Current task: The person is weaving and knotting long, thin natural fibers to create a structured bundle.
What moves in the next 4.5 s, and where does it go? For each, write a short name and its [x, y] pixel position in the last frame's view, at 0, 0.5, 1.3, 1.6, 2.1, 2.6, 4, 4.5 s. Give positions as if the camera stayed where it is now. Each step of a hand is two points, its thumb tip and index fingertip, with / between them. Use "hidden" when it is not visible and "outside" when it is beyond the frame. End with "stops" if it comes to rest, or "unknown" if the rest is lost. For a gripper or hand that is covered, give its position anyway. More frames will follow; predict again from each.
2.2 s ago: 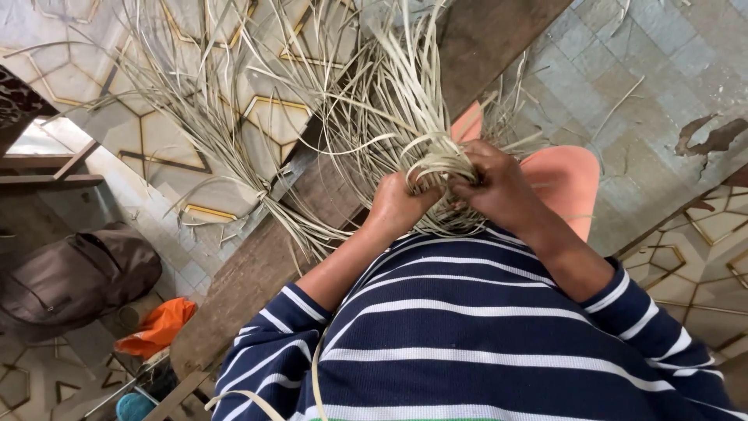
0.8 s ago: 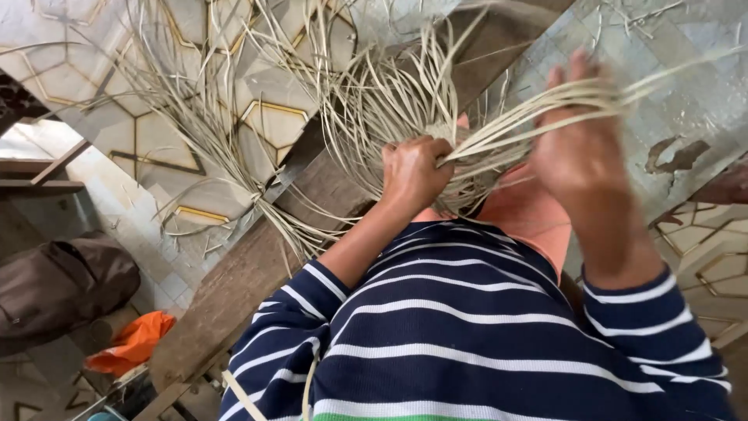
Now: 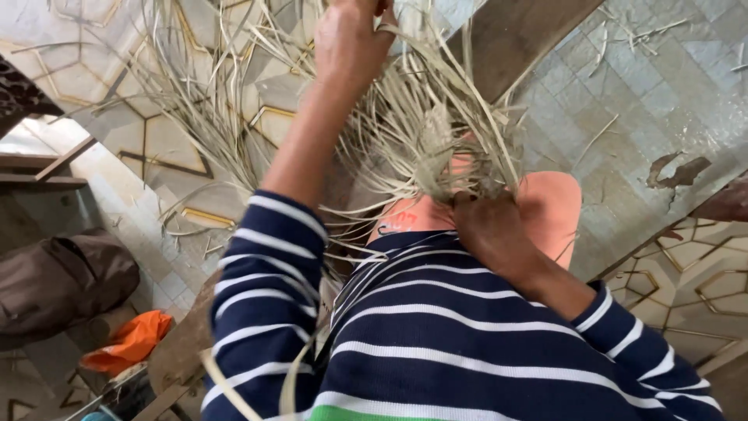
partly woven fiber bundle: [435, 146] [446, 153] [443, 120] [433, 122] [412, 133] [398, 116] [441, 140] [424, 122]
left hand: [386, 37]/[392, 17] [468, 62]/[484, 29] [358, 31]/[356, 33] [327, 31]/[324, 6] outside outside outside/[298, 3] [348, 18]/[356, 25]
right hand: [472, 207]/[472, 213] [469, 213]/[466, 215] [632, 156]/[635, 155] [606, 173]/[646, 160] [653, 177]/[662, 168] [446, 191]/[457, 188] [455, 206]/[465, 189] [436, 116]/[432, 111]

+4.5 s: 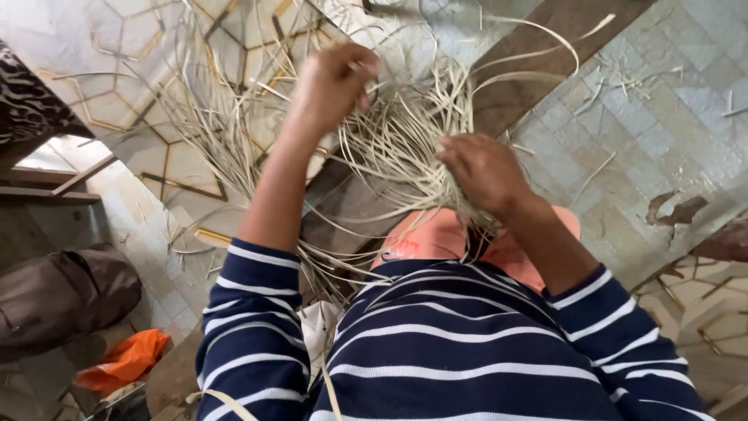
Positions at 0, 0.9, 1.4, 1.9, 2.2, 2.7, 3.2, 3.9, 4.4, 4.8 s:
partly woven fiber bundle: [430, 158] [438, 144] [433, 165] [435, 180] [437, 182] [439, 190] [430, 173] [424, 176] [415, 177] [416, 173]
left hand: [364, 67]/[371, 72] [431, 164]/[444, 153] [294, 10]/[299, 13] [435, 121]/[441, 115] [440, 128]/[458, 119] [441, 165]/[449, 165] [424, 97]/[424, 94] [394, 112]/[401, 113] [403, 131]/[410, 127] [393, 119]/[397, 117]
right hand: [441, 154]/[437, 149] [443, 168]/[446, 167] [436, 177]/[438, 174] [446, 173]/[455, 166] [442, 173]/[456, 168] [447, 163]/[444, 167] [438, 176]/[437, 176] [436, 174]/[442, 170] [423, 164]/[421, 155] [424, 173]/[430, 177]

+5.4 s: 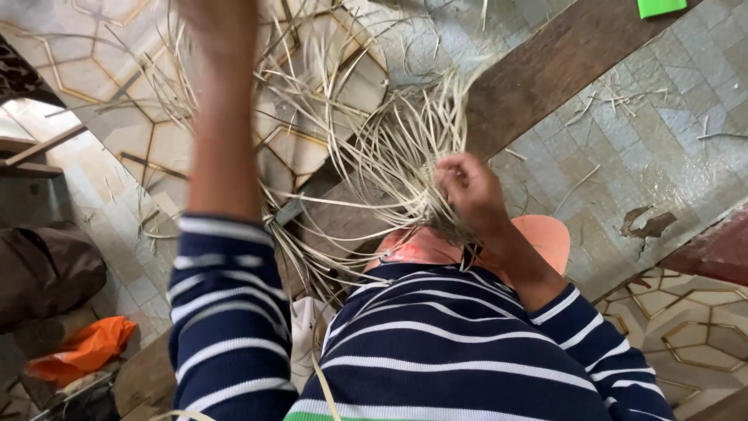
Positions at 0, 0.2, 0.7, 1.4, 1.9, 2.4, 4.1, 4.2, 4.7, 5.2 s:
partly woven fiber bundle: [425, 178] [444, 192] [446, 173] [445, 185] [483, 156] [431, 179] [438, 185] stops
single long fiber strand: [326, 392] [326, 392] [326, 392] [326, 392] [326, 392] [326, 392] [508, 250] [518, 279] [412, 224] [360, 189]
right hand: [437, 172]/[439, 164] [477, 160]/[483, 155] [432, 226]/[453, 235] [433, 242]/[446, 237] [488, 206]/[485, 217] [450, 215]/[456, 220] [587, 241]/[566, 272] [530, 204]/[529, 209] [468, 204]/[467, 200] [452, 227]/[437, 226]

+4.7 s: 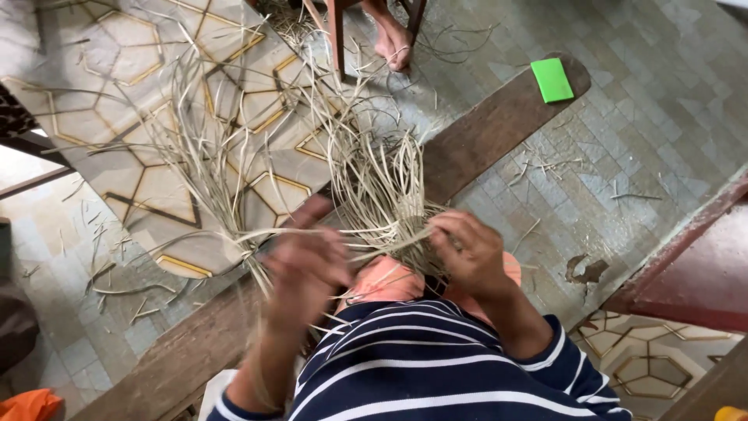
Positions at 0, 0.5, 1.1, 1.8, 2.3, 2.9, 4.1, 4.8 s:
partly woven fiber bundle: [403, 216] [403, 216] [403, 216] [403, 216] [403, 216] [403, 216] [419, 221] [415, 219]
single long fiber strand: [386, 243] [341, 217] [302, 245] [351, 266] [350, 234] [359, 222] [441, 196] [476, 192]
left hand: [264, 259]/[321, 211] [337, 247]/[357, 220] [333, 256]/[348, 253] [364, 235]/[383, 231] [297, 169]/[320, 175] [266, 139]/[286, 143] [384, 178]/[398, 156] [390, 206]/[387, 208]
right hand: [430, 227]/[429, 224] [419, 245]/[406, 243] [391, 273]/[382, 265] [390, 308]/[384, 304] [434, 286]/[436, 290] [493, 310]/[483, 308] [447, 204]/[442, 197] [542, 191]/[544, 190]

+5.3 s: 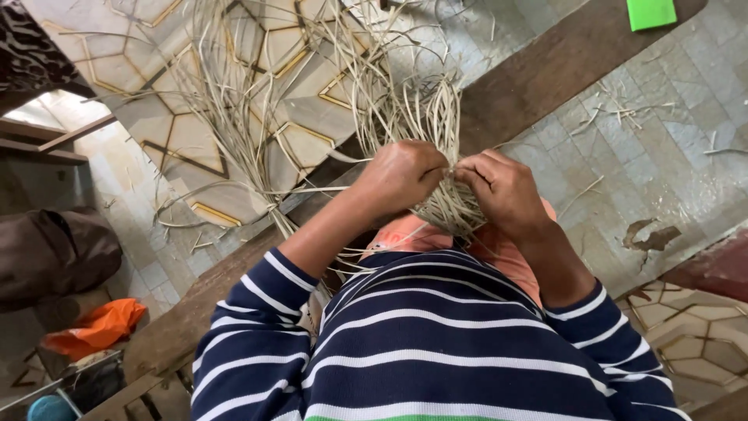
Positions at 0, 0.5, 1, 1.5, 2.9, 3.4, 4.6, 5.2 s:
partly woven fiber bundle: [448, 193] [444, 183] [452, 186] [445, 184] [446, 171] [427, 160] [432, 177] [432, 177]
single long fiber strand: [452, 171] [469, 170] [456, 167] [444, 166] hidden hidden hidden hidden
left hand: [435, 174]/[433, 175] [309, 62]/[318, 66] [447, 176]/[446, 174] [435, 169]/[433, 168] [238, 95]/[236, 57] [443, 168]/[474, 158] [242, 25]/[254, 23] [307, 45]/outside
right hand: [457, 168]/[456, 169] [479, 176]/[478, 178] [460, 171]/[459, 171] [456, 168]/[452, 159] [507, 191]/[500, 190] [458, 208]/[455, 197] [552, 304]/[542, 303] [550, 236]/[547, 224]

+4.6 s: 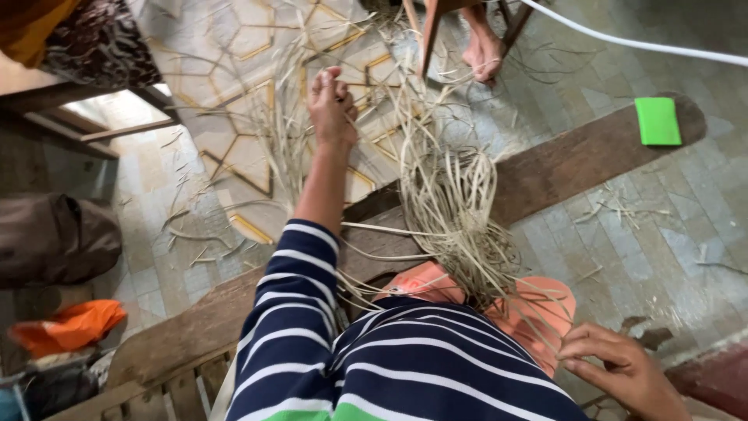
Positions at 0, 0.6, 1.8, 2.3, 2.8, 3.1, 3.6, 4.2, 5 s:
partly woven fiber bundle: [467, 225] [467, 225] [475, 230] [478, 227] [481, 228] [469, 231] [471, 235] [468, 243] [478, 232]
left hand: [326, 73]/[336, 74] [382, 99]/[357, 57] [458, 231]/[443, 240] [491, 278]/[481, 266] [474, 262]/[464, 263] [410, 199]/[401, 194] [412, 232]/[413, 227] [497, 257]/[493, 237] [467, 219]/[470, 215]
right hand: [569, 365]/[558, 363] [573, 298]/[570, 287] [644, 272]/[648, 269] [501, 262]/[496, 254] [498, 265]/[492, 263] [544, 269]/[541, 266] [530, 271]/[531, 270] [510, 281]/[510, 281] [506, 275]/[501, 269]

